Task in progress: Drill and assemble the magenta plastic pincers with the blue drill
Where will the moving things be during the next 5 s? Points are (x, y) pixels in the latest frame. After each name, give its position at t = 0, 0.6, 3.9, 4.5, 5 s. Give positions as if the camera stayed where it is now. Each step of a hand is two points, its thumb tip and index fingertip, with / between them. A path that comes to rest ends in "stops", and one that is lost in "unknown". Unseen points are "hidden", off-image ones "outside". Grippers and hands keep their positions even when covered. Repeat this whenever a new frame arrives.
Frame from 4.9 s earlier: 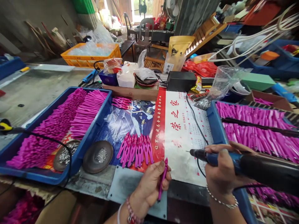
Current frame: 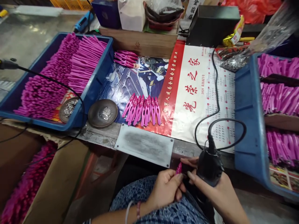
blue and black electric drill: (209, 169) (216, 172) hidden hidden outside
magenta plastic pincer: (177, 175) (178, 178) (163, 180) (169, 152) (179, 182)
left hand: (185, 171)/(183, 186) (182, 177)/(182, 186) (161, 158)/(169, 171) (176, 153)/(171, 151) (191, 186)/(182, 180)

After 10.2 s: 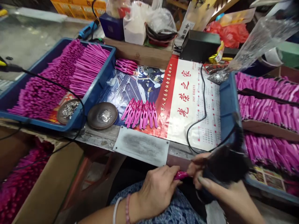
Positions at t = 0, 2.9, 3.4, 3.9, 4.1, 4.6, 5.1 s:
blue and black electric drill: hidden hidden hidden hidden (236, 171) (130, 105) (112, 102)
magenta plastic pincer: hidden hidden (130, 73) (144, 126) (135, 145) (116, 164) (103, 162)
left hand: (179, 180)/(182, 171) (128, 76)/(127, 73) (130, 76)/(129, 75) (151, 122)/(149, 122) (140, 142)/(142, 140) (114, 159)/(122, 157) (101, 149)/(112, 152)

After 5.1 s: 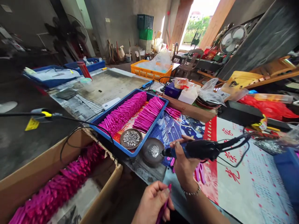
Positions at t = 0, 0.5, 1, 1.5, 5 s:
blue and black electric drill: (194, 149) (257, 201) outside outside hidden
magenta plastic pincer: (164, 202) (168, 190) (186, 199) (218, 214) outside
left hand: (169, 186)/(167, 193) (170, 169)/(173, 174) (190, 182)/(188, 185) (219, 196)/(221, 208) (237, 210)/(230, 221)
right hand: (176, 142)/(184, 136) (220, 180)/(234, 168) unknown

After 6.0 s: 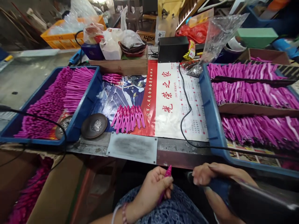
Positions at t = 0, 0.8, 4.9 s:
magenta plastic pincer: (165, 182) (165, 172) (164, 170)
left hand: (174, 176)/(169, 178) (166, 162)/(169, 178) (168, 164)/(169, 182)

